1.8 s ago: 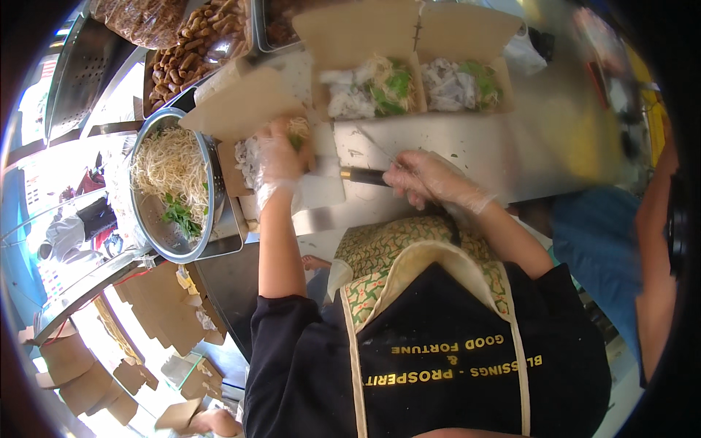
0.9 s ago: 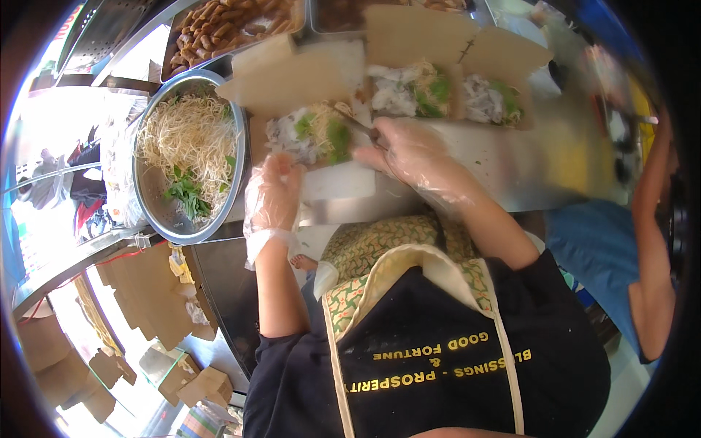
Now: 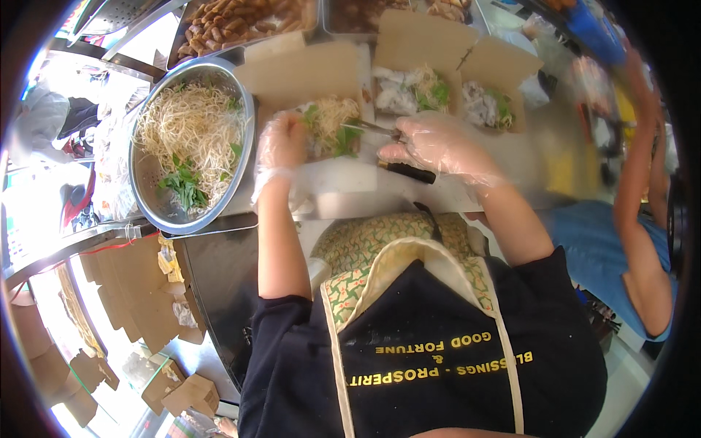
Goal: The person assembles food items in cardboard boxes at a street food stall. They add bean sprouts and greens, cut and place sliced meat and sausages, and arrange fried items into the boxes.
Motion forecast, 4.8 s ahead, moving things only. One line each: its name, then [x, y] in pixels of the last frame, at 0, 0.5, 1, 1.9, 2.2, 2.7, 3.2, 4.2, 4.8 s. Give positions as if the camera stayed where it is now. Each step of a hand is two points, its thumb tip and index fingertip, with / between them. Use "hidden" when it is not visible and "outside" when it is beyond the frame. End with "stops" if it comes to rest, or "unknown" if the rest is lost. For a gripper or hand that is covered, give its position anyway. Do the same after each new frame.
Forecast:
metal scissors: [389, 132] [373, 133] [370, 137] [380, 154] [366, 135] [388, 125] [373, 140] [392, 130] [365, 113]
left hand: [300, 125]/[297, 118] [312, 114]/[314, 106] [329, 126]/[330, 131] [303, 131]/[300, 128] [320, 128]/[321, 138] [272, 247]/[271, 247] [309, 167]/[305, 152] [340, 140]/[337, 127] [330, 134]/[318, 116]
right hand: [383, 157]/[410, 141] [367, 147]/[387, 142] [364, 155]/[382, 149] [372, 172]/[393, 168] [354, 157]/[386, 146] [377, 144]/[392, 138] [372, 156]/[396, 138] [390, 151]/[425, 140] [362, 138]/[376, 126]

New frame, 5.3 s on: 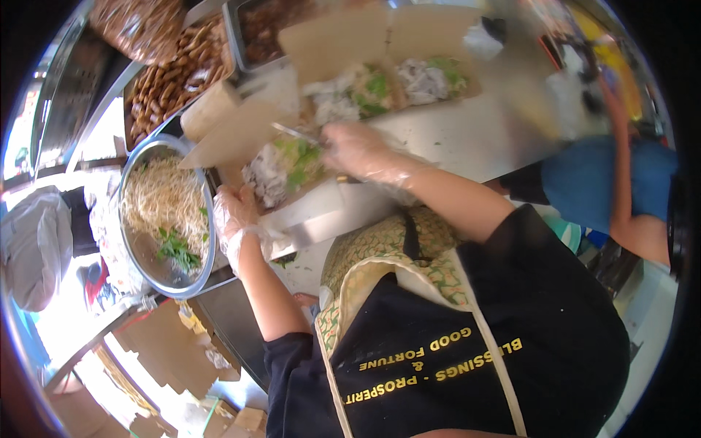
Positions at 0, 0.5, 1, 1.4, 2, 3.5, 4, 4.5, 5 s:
cardboard takeaway box with rice rolls and greens: [274, 159] [394, 138] [507, 89] [497, 60] stops
metal scissors: [312, 140] [435, 140] [527, 98] [485, 107] [380, 140] stops
black-handled kitchen knife: [341, 180] [341, 180] [341, 180] [341, 180] [341, 180] [341, 180] [341, 180] [290, 185] [304, 173]
left hand: [243, 192]/[234, 196] [343, 168]/[323, 176] [483, 87]/[472, 84] [424, 94]/[417, 88] [289, 197]/[281, 189] [244, 149]/[229, 139] [244, 142]/[229, 142] [256, 87]/[252, 69] [339, 100]/[338, 80]
right hand: [328, 158]/[331, 146] [449, 155]/[449, 143] [529, 109]/[530, 106] [494, 112]/[503, 107] unknown

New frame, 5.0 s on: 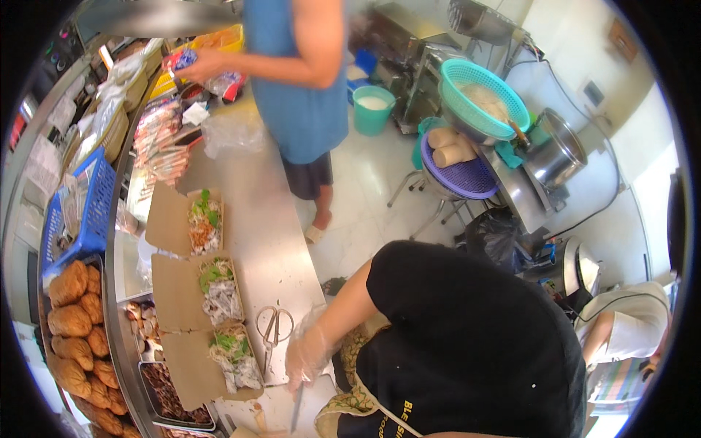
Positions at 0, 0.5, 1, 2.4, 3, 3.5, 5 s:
black-handled kitchen knife: [298, 400] [293, 401] hidden [292, 407] [307, 387] [306, 393] [294, 396]
large pale pork roll: hidden hidden hidden [310, 416] [312, 415] outside outside
rounded pink pork roll slice: hidden hidden hidden hidden hidden [273, 408] [289, 409]
left hand: [238, 369]/[222, 365] [225, 346]/[214, 344] [197, 360]/[194, 357] [324, 409]/[306, 436] [327, 404]/outside outside [302, 397]/[292, 422]
right hand: [307, 387]/[301, 387] [287, 391]/[285, 380] [271, 382]/[271, 380] [295, 394]/[295, 385] [307, 392]/[307, 383] [313, 387]/[314, 380] [297, 388]/[310, 376]

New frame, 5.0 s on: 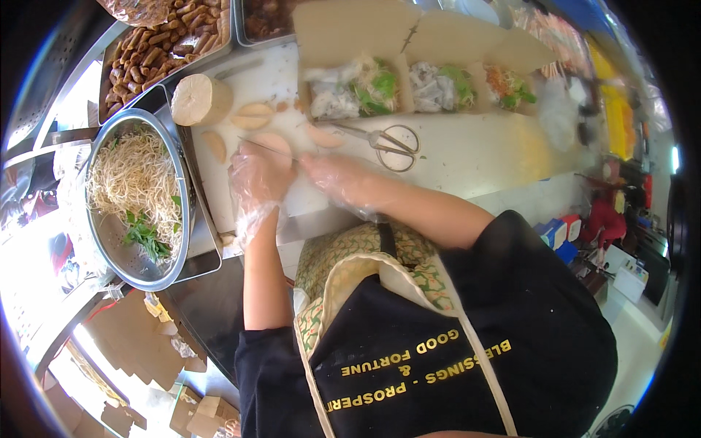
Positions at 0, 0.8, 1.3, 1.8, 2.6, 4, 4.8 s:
black-handled kitchen knife: [290, 159] [306, 140] [307, 151] [297, 162] [292, 173] [282, 163] [288, 176]
rounded pink pork roll slice: [269, 149] [228, 182] [228, 182] [230, 178] [262, 176] [211, 173] [211, 173]
tan-edged pork roll strips: hidden [288, 151] [288, 150] [267, 145] stops
left hand: [287, 167]/[247, 151] [288, 151]/[264, 149] [289, 151]/[269, 150] [255, 172]/[211, 165] [285, 176]/[250, 168] [265, 162]/[250, 163] [268, 186]/[249, 187]
right hand: [306, 166]/[317, 179] [329, 151]/[327, 154] [320, 158]/[323, 148] [311, 168]/[322, 169] [304, 172]/[318, 180] [300, 161]/[311, 176] [308, 180]/[320, 174]

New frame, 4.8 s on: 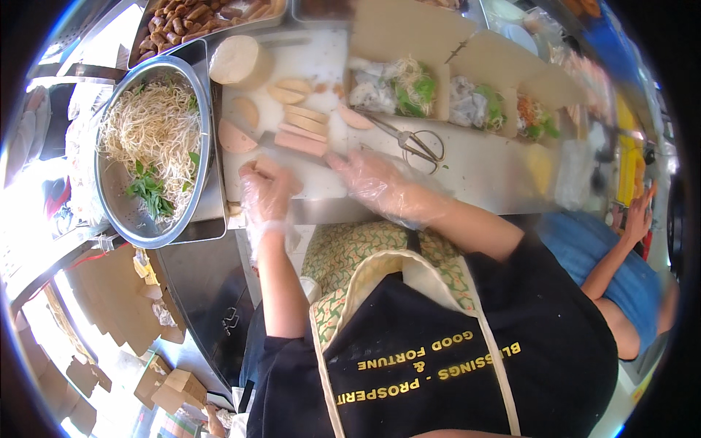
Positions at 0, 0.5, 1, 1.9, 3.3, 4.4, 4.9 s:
black-handled kitchen knife: [313, 158] [353, 177] [353, 177] [353, 177] [353, 177] [353, 177] [344, 135]
pink pork roll strips: [301, 140] [302, 153] [371, 83] stops
tan-edged pork roll strips: [306, 119] [306, 119] [306, 119] [287, 125] [468, 102] stops
golden fried sausage: hidden hidden hidden hidden hidden [329, 149] [267, 191]
left hand: [290, 164]/[268, 161] [298, 152]/[289, 151] [368, 74]/[355, 69] [290, 130]/[272, 124] [434, 85]/[429, 64] [293, 179]/[258, 139] [282, 225]/[251, 210]
right hand: [331, 166]/[343, 163] [296, 114]/[289, 105] [382, 83]/[375, 74] [297, 138]/[291, 134] unknown

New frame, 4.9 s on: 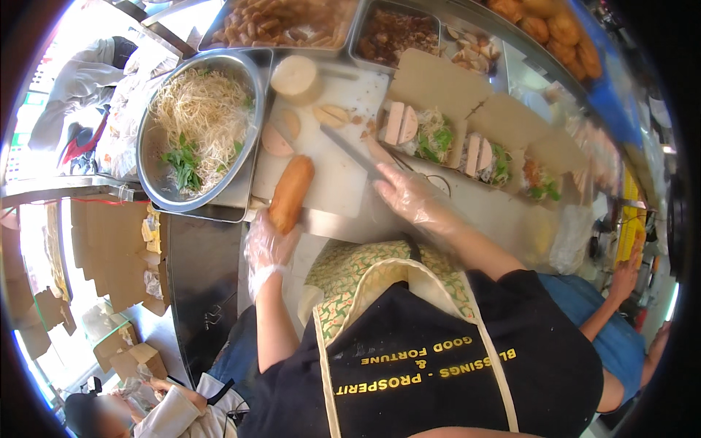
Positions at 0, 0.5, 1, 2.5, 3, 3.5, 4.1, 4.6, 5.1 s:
black-handled kitchen knife: [367, 164] [360, 152] [334, 159] [358, 171] [337, 182] [334, 183] [337, 181] [322, 187] [396, 207]
golden fried sausage: [290, 194] [329, 146] [329, 138] [350, 115] stops
golden fried sausage piece: hidden hidden hidden [341, 192] [338, 188] [333, 191] [330, 182] [325, 183] [330, 174]
left hand: [294, 229]/[270, 209] [317, 180]/[299, 166] [323, 170]/[295, 162] [345, 202]/[330, 176] [338, 202]/[330, 193] [337, 212]/[324, 196] [335, 198]/[317, 186] [324, 198]/[306, 190] [323, 192]/[326, 177]
right hand: [382, 185]/[377, 159] [366, 171]/[369, 161] [348, 160]/[350, 180] [368, 183]/[375, 190] [353, 189]/[356, 204] [352, 190]/[350, 206] [349, 194]/[351, 203] [336, 197]/[339, 207] [418, 224]/[410, 206]

